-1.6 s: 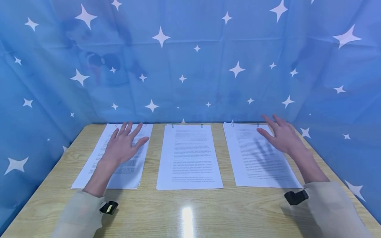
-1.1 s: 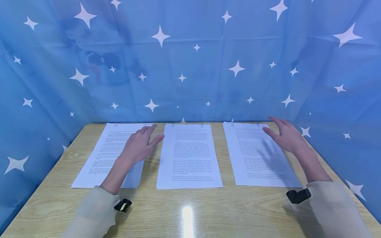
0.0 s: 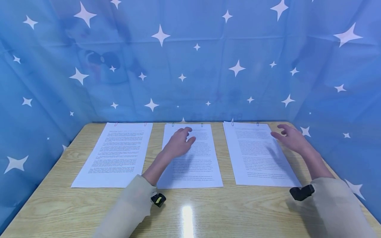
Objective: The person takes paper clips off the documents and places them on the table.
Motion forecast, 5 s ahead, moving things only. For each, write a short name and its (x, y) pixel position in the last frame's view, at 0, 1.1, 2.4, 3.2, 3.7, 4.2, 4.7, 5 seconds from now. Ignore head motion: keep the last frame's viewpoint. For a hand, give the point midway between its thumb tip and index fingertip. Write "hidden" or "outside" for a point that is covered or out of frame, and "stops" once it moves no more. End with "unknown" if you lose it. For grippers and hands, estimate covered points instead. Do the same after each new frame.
stack of printed white pages: (260, 152) (260, 152) (264, 154) (270, 147) (267, 146) (260, 143) (247, 143) (240, 143)
blue paper clip: (232, 124) (232, 124) (232, 124) (240, 115) (238, 111) (229, 106) (218, 104) (212, 99)
blue paper clip: (258, 124) (258, 124) (262, 122) (270, 109) (268, 107) (262, 101) (250, 98) (246, 95)
left hand: (198, 134) (221, 144) (239, 150) (242, 147) (244, 144) (237, 140) (225, 140) (217, 138)
right hand: (280, 129) (285, 141) (288, 145) (295, 134) (290, 134) (283, 130) (273, 127) (266, 125)

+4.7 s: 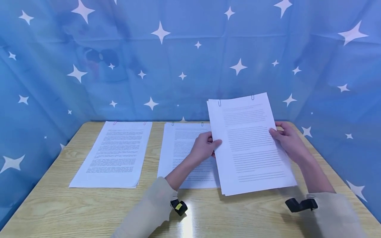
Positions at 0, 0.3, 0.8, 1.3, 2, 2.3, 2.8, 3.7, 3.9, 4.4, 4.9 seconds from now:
stack of printed white pages: (249, 143) (241, 143) (224, 144) (205, 148) (198, 152) (202, 154) (202, 156) (205, 162) stops
blue paper clip: (220, 103) (213, 98) (200, 97) (182, 100) (176, 103) (172, 107) (171, 111) (168, 123) (168, 123) (167, 123) (161, 117)
blue paper clip: (252, 97) (248, 94) (237, 95) (222, 97) (218, 100) (217, 101) (216, 103) (212, 108) stops
left hand: (226, 140) (218, 138) (201, 140) (182, 146) (175, 148) (173, 142) (168, 121) (174, 118) (173, 118) (172, 117) (163, 112)
right hand: (275, 127) (268, 126) (250, 129) (235, 136) (228, 140) (228, 139) (228, 141) (228, 143) stops

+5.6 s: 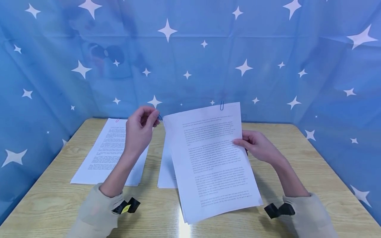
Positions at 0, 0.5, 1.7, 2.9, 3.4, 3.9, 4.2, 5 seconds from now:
blue paper clip: (160, 118) (157, 131) (153, 154) (157, 162) stops
left hand: (163, 113) (162, 127) (159, 150) (161, 160) (163, 150) (166, 136) (168, 129) (185, 117)

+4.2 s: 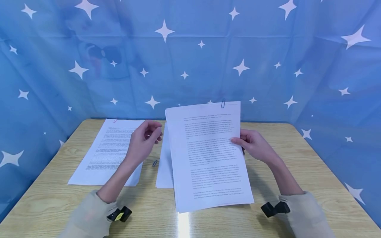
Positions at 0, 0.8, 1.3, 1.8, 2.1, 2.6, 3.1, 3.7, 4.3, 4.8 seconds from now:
stack of printed white pages: (208, 155) (205, 156) (203, 160) (201, 163) (201, 163) (202, 166) (202, 167) (202, 166) (204, 163) (204, 161)
blue paper clip: (223, 104) (220, 105) (216, 108) (212, 112) (211, 113) (211, 117) (211, 117) (208, 113) (195, 118) (181, 127)
left hand: (165, 129) (183, 117) (191, 110) (205, 106) (212, 108) (216, 114) (216, 114) (212, 109) (200, 115) (186, 123)
right hand: (234, 139) (232, 140) (229, 142) (227, 143) (226, 143) (227, 144) (227, 143) (227, 143) (229, 142) (230, 141)

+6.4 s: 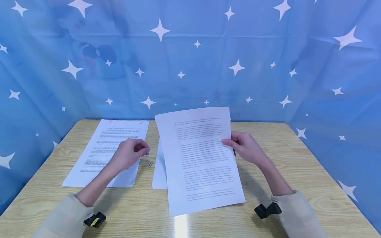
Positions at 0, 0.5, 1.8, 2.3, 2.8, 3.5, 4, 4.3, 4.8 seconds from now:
stack of printed white pages: (199, 159) (200, 159) (200, 159) (199, 159) (199, 156) (205, 144) (213, 141) (215, 139) (221, 139)
blue paper clip: (148, 153) (145, 161) stops
left hand: (153, 151) (150, 158) (148, 157) (153, 143) (165, 131) (178, 141) (183, 143) (185, 141) (194, 138)
right hand: (226, 141) (226, 141) (226, 141) (226, 141) (227, 139) (235, 132) (243, 128) (246, 127) (253, 129)

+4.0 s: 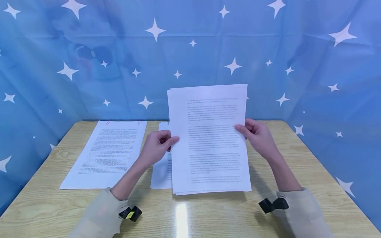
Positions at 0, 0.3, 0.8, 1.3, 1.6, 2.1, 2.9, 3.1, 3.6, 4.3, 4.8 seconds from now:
stack of printed white pages: (210, 139) (211, 138) (217, 138) (227, 134) (234, 132) (251, 134) (260, 146) (261, 148) (261, 152) stops
left hand: (180, 142) (182, 140) (191, 138) (202, 134) (210, 133) (226, 138) (235, 151) (235, 154) (236, 155) (237, 149) (234, 148)
right hand: (240, 126) (243, 125) (250, 127) (261, 129) (266, 127) (281, 128) (287, 135) (287, 137) (288, 140) (292, 143) (286, 136)

